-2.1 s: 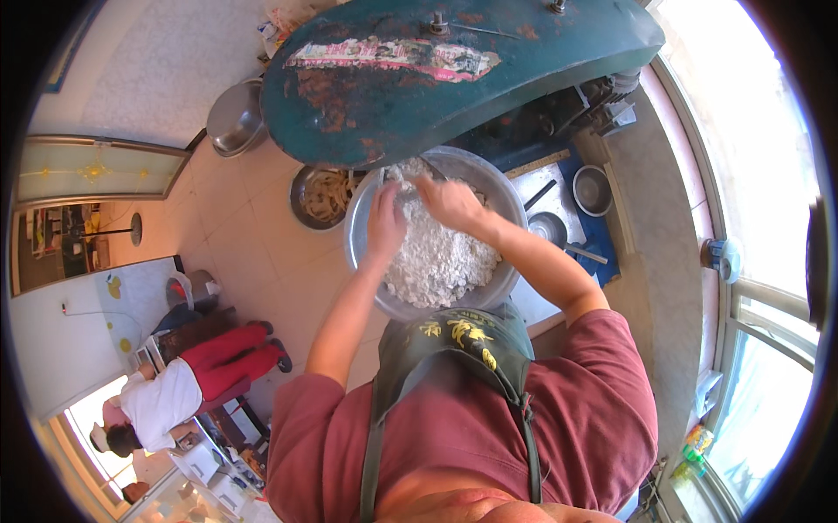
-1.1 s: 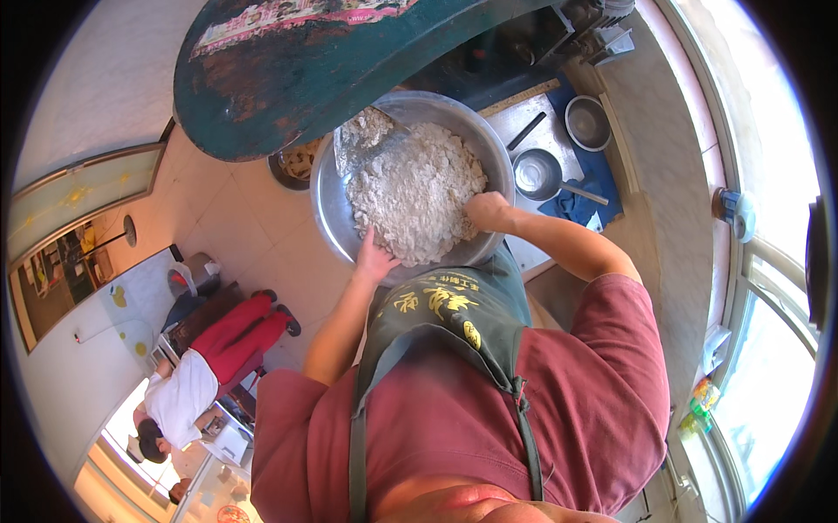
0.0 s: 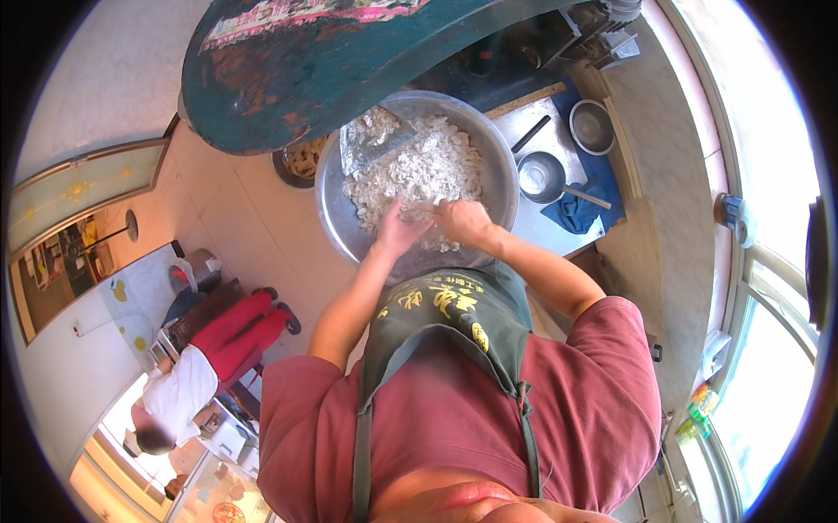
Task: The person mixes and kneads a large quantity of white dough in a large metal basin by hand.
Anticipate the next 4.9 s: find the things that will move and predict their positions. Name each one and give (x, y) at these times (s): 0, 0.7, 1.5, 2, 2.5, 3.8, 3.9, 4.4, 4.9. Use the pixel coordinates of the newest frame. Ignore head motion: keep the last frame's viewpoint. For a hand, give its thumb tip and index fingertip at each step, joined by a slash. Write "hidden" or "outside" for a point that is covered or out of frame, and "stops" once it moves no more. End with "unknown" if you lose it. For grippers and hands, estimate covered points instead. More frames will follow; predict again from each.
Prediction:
short wooden stick: (439, 208) (467, 190) (458, 198) (462, 201) (470, 211) (404, 143) (399, 121) (391, 122) (381, 123)
left hand: (400, 201)/(420, 205) (424, 158)/(422, 146) (385, 188)/(387, 183) (369, 198)/(368, 183) (423, 195)/(430, 190) (398, 232)/(403, 223) (398, 231)/(402, 223) (405, 227)/(397, 219) (374, 151)/(379, 161)
right hand: (441, 218)/(445, 214) (477, 206)/(483, 202) (468, 214)/(474, 207) (469, 218)/(477, 214) (475, 230)/(482, 223) (415, 152)/(430, 150) (400, 130)/(417, 129) (386, 119)/(389, 105) (396, 133)/(396, 116)

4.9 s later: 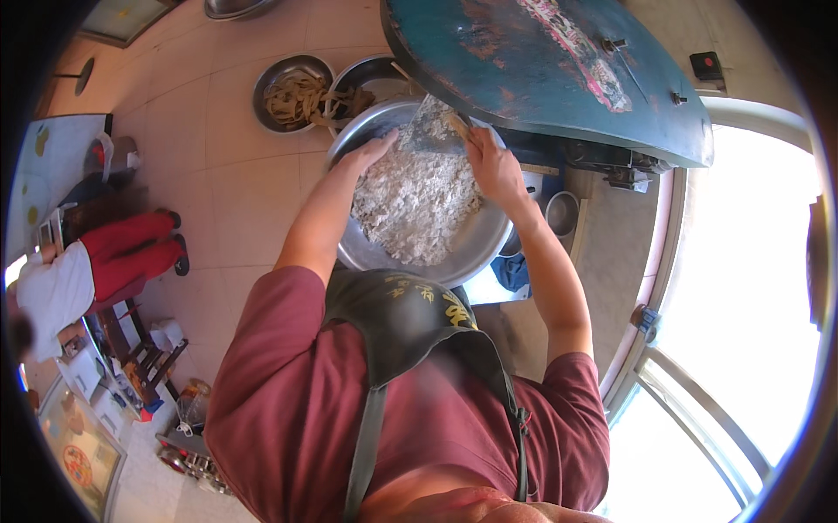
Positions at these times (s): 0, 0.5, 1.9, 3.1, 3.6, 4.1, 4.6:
short wooden stick: (460, 127) (475, 164) (445, 139) hidden (440, 108) (465, 138) (439, 144)
crumbly white dough: (415, 200) (415, 207) (411, 202) (411, 203) (414, 204) (429, 209) (417, 207)
left hand: (402, 138)/(390, 147) (412, 158)/(412, 148) (420, 207)/(429, 193) (432, 214)/(441, 199) (434, 201)/(440, 185) (444, 144)/(454, 122) (419, 225)/(426, 221)
right hand: (469, 144)/(475, 130) (490, 190)/(496, 174) (449, 152)/(451, 131) (437, 148)/(433, 123) (448, 128)/(450, 106) (471, 153)/(475, 142) (449, 156)/(449, 139)

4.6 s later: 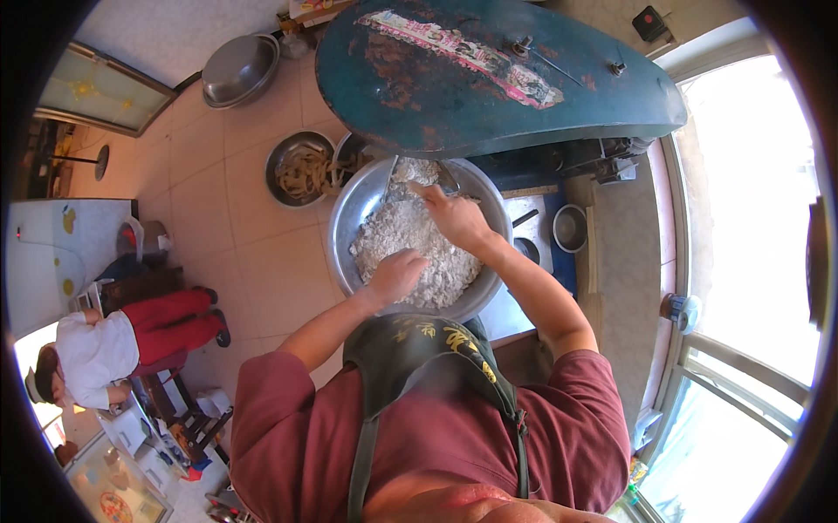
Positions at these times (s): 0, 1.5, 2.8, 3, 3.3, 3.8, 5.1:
short wooden stick: (419, 190) (448, 192) (430, 163) (424, 160) (424, 165) (425, 174) (430, 185)
left hand: (420, 267)/(425, 262) (424, 210)/(414, 215) (423, 248)/(425, 234) (427, 248)/(424, 234) (426, 245)/(423, 235) (422, 244)/(420, 241) (418, 196)/(425, 174)
right hand: (429, 198)/(427, 182) (460, 208)/(464, 199) (439, 179)/(437, 163) (433, 177)/(429, 159) (421, 180)/(414, 158) (433, 194)/(428, 166) (442, 195)/(442, 186)

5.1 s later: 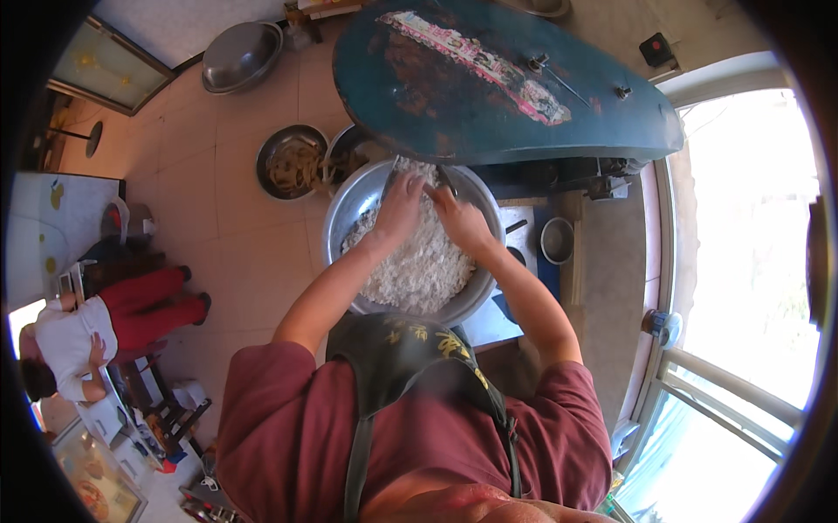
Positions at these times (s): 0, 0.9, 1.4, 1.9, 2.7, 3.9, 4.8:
short wooden stick: (428, 190) (455, 221) hidden hidden (472, 259) (419, 185) (417, 160)
left hand: (415, 199)/(424, 178) (365, 225)/(369, 238) (410, 228)/(409, 241) (371, 245)/(363, 246) (406, 219)/(403, 203) (400, 259)/(405, 240) (370, 250)/(372, 236)
right hand: (439, 200)/(440, 191) (469, 238)/(470, 229) (443, 288)/(444, 285) (448, 291)/(456, 299) (479, 273)/(482, 269) (430, 197)/(431, 186) (428, 177)/(430, 168)

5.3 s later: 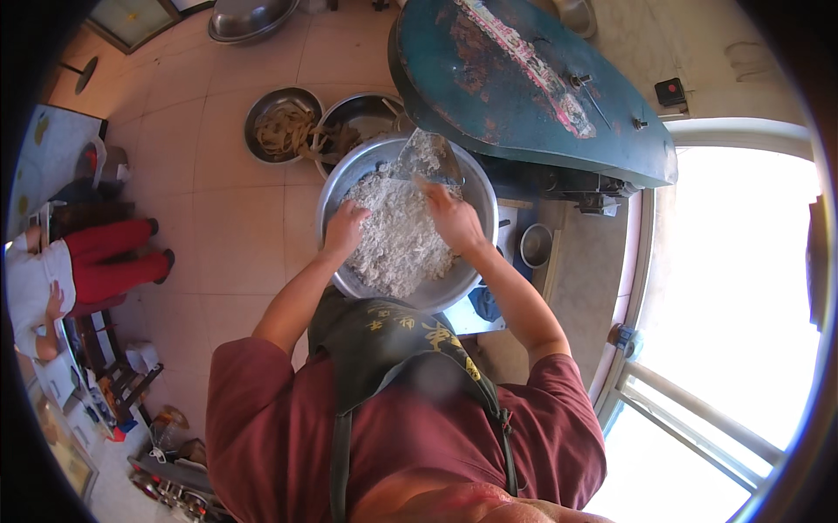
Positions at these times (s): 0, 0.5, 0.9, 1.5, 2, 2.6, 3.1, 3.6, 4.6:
short wooden stick: (422, 183) (444, 148) (428, 147) (438, 155) (426, 150) (440, 155) (420, 174) (418, 168) (414, 155)
left hand: (359, 224)/(368, 214) (397, 239)/(404, 225) (414, 216)/(422, 200) (421, 190)/(433, 169) (364, 208)/(360, 194) (391, 264)/(397, 235) (385, 233)/(397, 215) (384, 244)/(391, 228) (387, 251)/(395, 241)
right hand: (436, 191)/(430, 170) (443, 162)/(444, 143) (435, 162)/(435, 148) (442, 169)/(442, 158) (435, 161)/(435, 147) (445, 173)/(447, 157) (429, 181)/(426, 162) (428, 164)/(425, 145) (422, 175)/(419, 152)

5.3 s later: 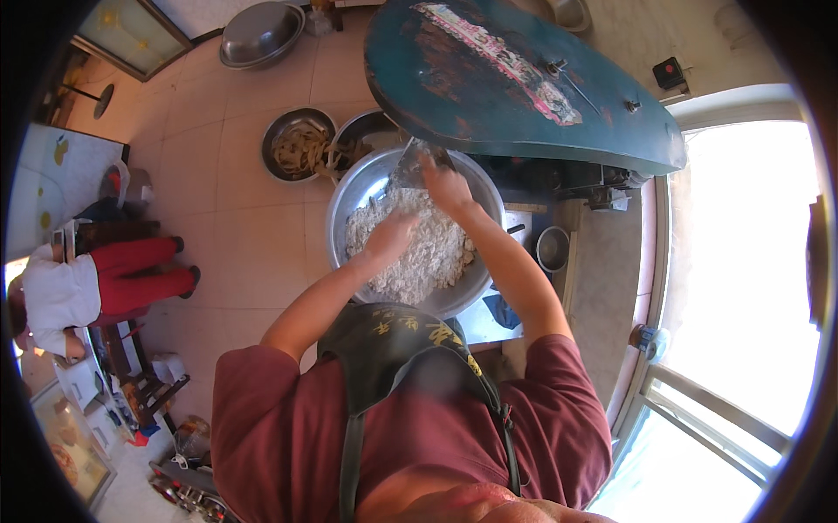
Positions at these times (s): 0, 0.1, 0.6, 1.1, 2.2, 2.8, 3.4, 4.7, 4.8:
short wooden stick: hidden hidden hidden (431, 155) (468, 236) (445, 191) (429, 153) (411, 176) (432, 155)
left hand: (409, 237)/(416, 222) (416, 213)/(423, 195) (412, 200)/(424, 177) (373, 280)/(373, 237) (439, 250)/(425, 239) (391, 262)/(408, 256) (388, 256)/(403, 239) (399, 244)/(402, 230) (405, 245)/(408, 230)
right hand: (432, 176)/(427, 155) (436, 169)/(434, 148) (437, 173)/(437, 162) (436, 170)/(436, 160) (473, 255)/(476, 248) (456, 218)/(461, 197) (432, 169)/(435, 157) (427, 188)/(419, 167) (430, 173)/(427, 155)

